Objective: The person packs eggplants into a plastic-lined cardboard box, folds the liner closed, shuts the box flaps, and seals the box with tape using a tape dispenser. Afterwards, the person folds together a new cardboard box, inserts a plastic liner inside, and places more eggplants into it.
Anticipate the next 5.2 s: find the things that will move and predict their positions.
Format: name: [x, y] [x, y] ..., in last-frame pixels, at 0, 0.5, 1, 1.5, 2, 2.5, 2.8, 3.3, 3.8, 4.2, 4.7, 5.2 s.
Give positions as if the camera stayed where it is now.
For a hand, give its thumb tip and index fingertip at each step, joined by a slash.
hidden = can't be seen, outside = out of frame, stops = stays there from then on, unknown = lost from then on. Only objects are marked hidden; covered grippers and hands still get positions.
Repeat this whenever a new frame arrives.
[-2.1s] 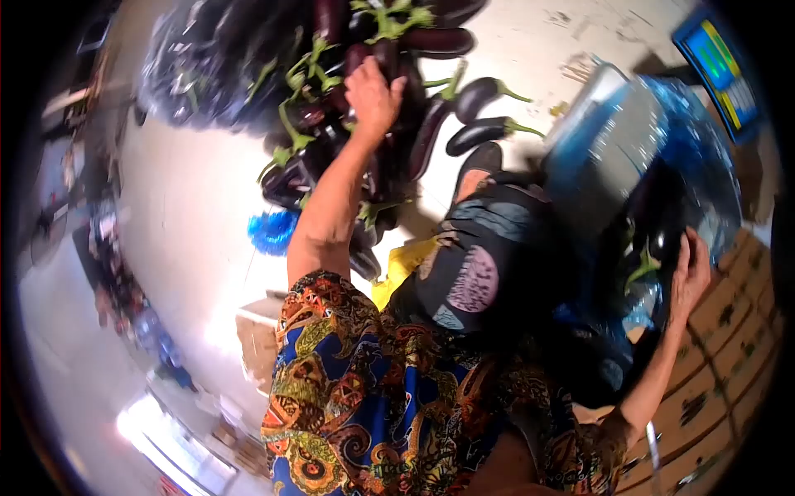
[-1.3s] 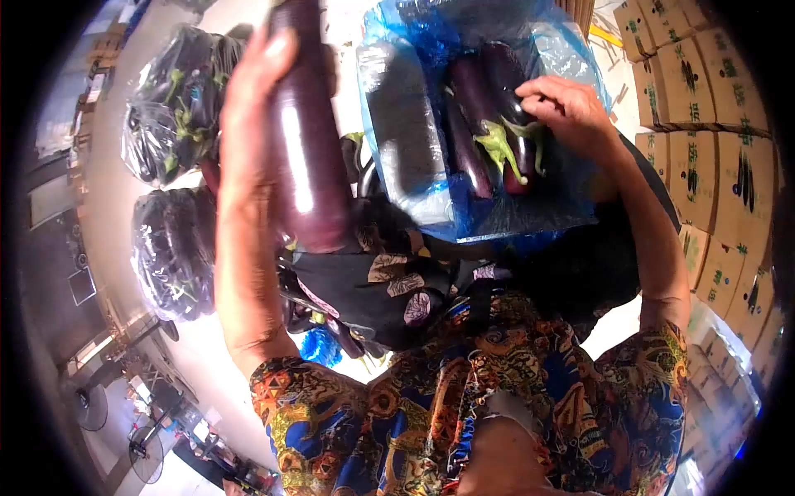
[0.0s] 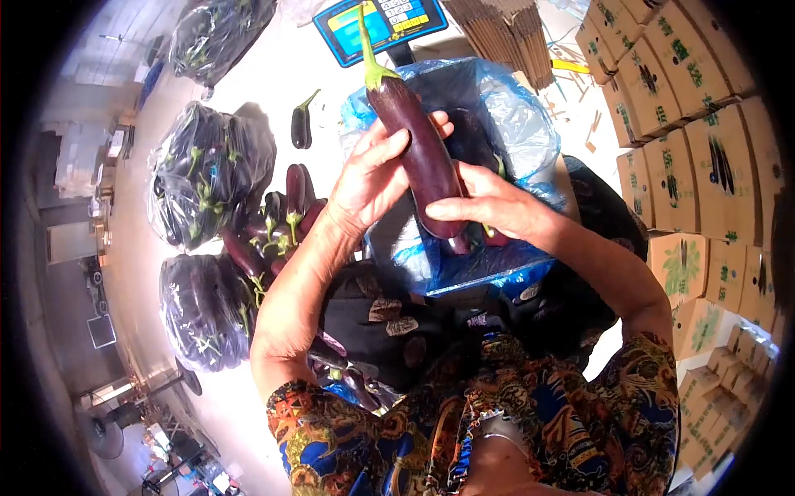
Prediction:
long purple eggplant with green stem: [417, 151] [444, 194] [224, 309] [269, 390] [297, 409] [346, 428] [406, 472] [416, 445] hidden hidden hidden hidden
purple eggplant with pale stem: hidden hidden hidden hidden [367, 358] [367, 358] [367, 358] [367, 358] [367, 358] [357, 344] [363, 339] [378, 370]
left hand: [403, 125]/[426, 105] [442, 202]/[442, 171] [172, 270]/[202, 233] [246, 354]/[262, 322] [279, 381]/[293, 368] [340, 414]/[337, 412] [394, 464]/[392, 465] [371, 385]/[354, 381] [370, 354]/[355, 358] [368, 345]/[364, 346] [360, 335]/[357, 346] [364, 356]/[381, 350]
right hand: [433, 213]/[424, 194] [469, 242]/[477, 238] [484, 257]/[477, 244] [477, 245]/[476, 231] [472, 242]/[475, 226] [477, 206]/[474, 200] [481, 200]/[479, 196] [483, 198]/[481, 194] [483, 200]/[482, 194] [480, 204]/[479, 198] [484, 203]/[479, 197] [479, 211]/[475, 204]

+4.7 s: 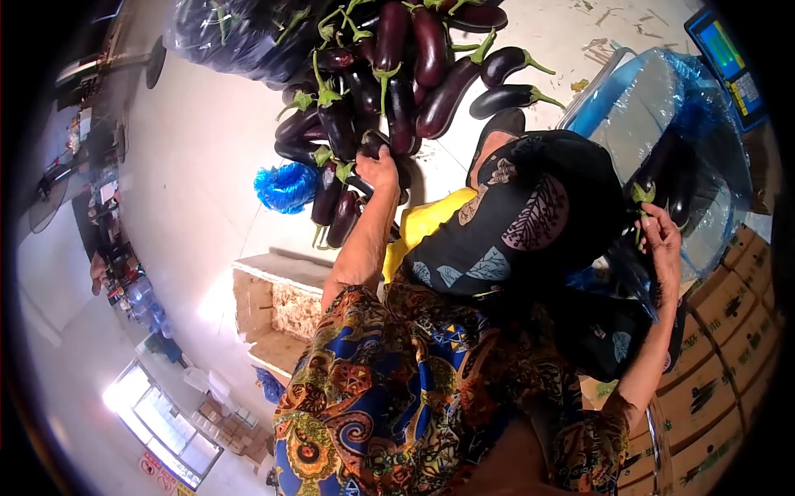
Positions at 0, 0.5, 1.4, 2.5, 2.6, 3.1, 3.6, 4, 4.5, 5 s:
purple eggplant with pale stem: [383, 155] [388, 207] [687, 204] [662, 157] [661, 155] [657, 152] [645, 149] [634, 146] [626, 147] [626, 147]
blue plastic liner: [665, 161] [665, 161] [665, 161] [665, 161] [665, 161] [665, 161] [665, 161] [665, 161] [665, 161] [666, 182]
left hand: [380, 146]/[362, 152] [383, 177]/[400, 187] [680, 240]/[716, 246] [666, 237]/[686, 232] [664, 235]/[685, 228] [667, 232]/[688, 226] [646, 210]/[671, 213] [645, 205]/[654, 203] [724, 81]/[709, 39] [680, 80]/[680, 63]
right hand: [647, 216]/[643, 205] [644, 218]/[640, 206] [670, 233]/[677, 223] [694, 251]/[704, 240] [694, 252]/[705, 239] [690, 249]/[701, 236] [687, 247]/[698, 233] [687, 246]/[698, 231] [749, 242]/[753, 235] [719, 192]/[729, 185]

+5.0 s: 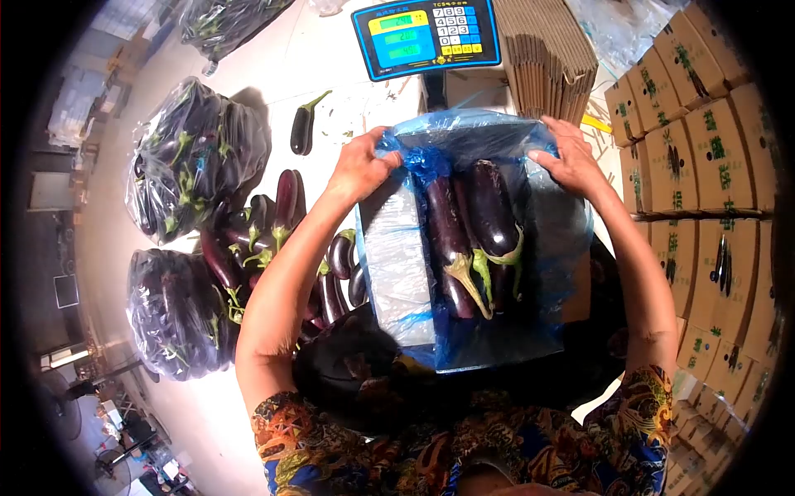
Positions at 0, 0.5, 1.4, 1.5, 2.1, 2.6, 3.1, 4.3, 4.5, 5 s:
blue plastic liner: [472, 236] [472, 238] [473, 238] [472, 237] [472, 247] [476, 255] [465, 251] [486, 284] [480, 286] [487, 277]
left hand: [395, 156]/[389, 132] [373, 158]/[369, 120] [384, 148]/[378, 122] [394, 156]/[399, 138] [390, 241]/[401, 231] [401, 250]/[407, 243] [370, 160]/[371, 157] [435, 331]/[431, 330] [428, 328]/[410, 299] [421, 326]/[438, 304]
right hand: [533, 156]/[540, 127] [551, 154]/[556, 122] [543, 143]/[554, 119] [536, 149]/[539, 123] [558, 210]/[570, 205] [519, 184]/[505, 179] [568, 252]/[571, 234] [576, 306]/[572, 310] [590, 310]/[588, 309] [571, 314]/[581, 320]

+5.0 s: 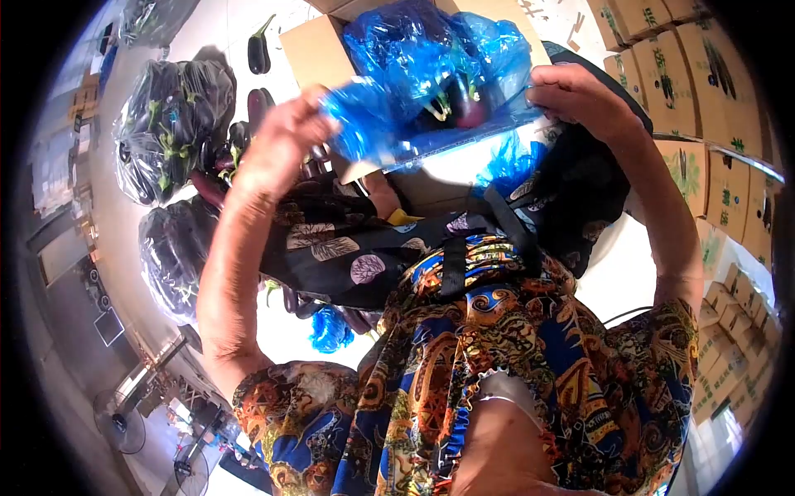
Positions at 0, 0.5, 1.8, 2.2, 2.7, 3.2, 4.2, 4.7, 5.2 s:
blue plastic liner: [429, 87] [418, 51] [410, 45] [401, 50] [410, 60] [401, 58] [370, 40] stops
left hand: [336, 122]/[352, 99] [459, 58]/[460, 60] [488, 91]/[485, 87] [478, 132]/[493, 125] [463, 88]/[468, 83] [463, 72]/[463, 55] [351, 6]/outside [404, 66]/[381, 19] [410, 104]/[411, 26]
right hand: [531, 95]/[550, 106] [463, 104]/[458, 60] [440, 29]/[425, 19] [447, 82]/[448, 85] [477, 116]/[471, 115] [467, 109]/[468, 105] [454, 165]/[441, 120] [423, 100]/[439, 93] [498, 46]/[515, 24]

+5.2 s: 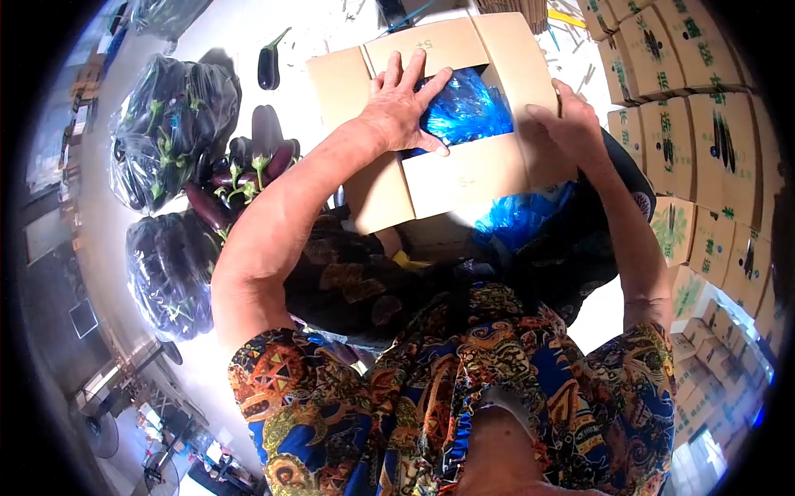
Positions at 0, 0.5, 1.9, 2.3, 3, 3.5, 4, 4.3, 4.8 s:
cardboard box: [445, 122] [424, 128] [431, 121] [442, 117] [440, 109] [425, 123] [423, 126] [426, 126] [435, 143]
yellow tape dispenser: hidden hidden hidden [584, 138] [584, 138] [578, 152] [622, 84] [562, 53] [376, 77]
left hand: [438, 154]/[451, 73] [439, 152]/[459, 92] [441, 54]/[426, 27] [432, 48]/[435, 22] [442, 34]/[437, 16] [428, 35]/[421, 11] [422, 44]/[414, 24] [421, 42]/[412, 28] [418, 58]/[410, 23]
right hand: [533, 108]/[550, 86] [468, 153]/[472, 110] [448, 131]/[473, 79] [628, 94]/[618, 85] [561, 232]/[560, 230] [581, 167]/[592, 161] [648, 95]/[626, 76] [596, 96]/[571, 58] [409, 108]/[418, 56]

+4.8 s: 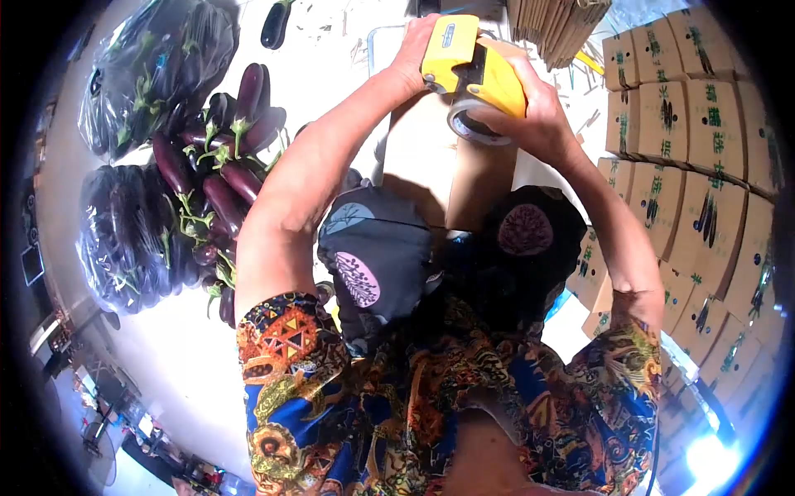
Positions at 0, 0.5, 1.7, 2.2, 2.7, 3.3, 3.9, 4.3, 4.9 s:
cardboard box: [450, 149] [457, 129] [457, 129] [457, 129] [457, 129] [452, 121] [450, 127] [456, 123] [456, 141]
yellow tape dispenser: [472, 77] [451, 88] [428, 98] [415, 99] [431, 94] [457, 95] [528, 120] [547, 149] [555, 147]
left hand: [468, 65]/[475, 31] [371, 42]/[405, 57] [322, 91]/[324, 104] [363, 98]/[360, 105] [386, 104]/[383, 99] [462, 62]/[460, 30] [463, 63]/[459, 32] [465, 57]/[464, 24] [413, 87]/[435, 100]
right hand: [473, 114]/[493, 69] [466, 127]/[484, 78] [486, 135]/[493, 94] [480, 140]/[484, 95] [481, 138]/[484, 93] [465, 138]/[481, 100] [533, 161]/[544, 121] [550, 178]/[559, 144] [553, 186]/[568, 149]

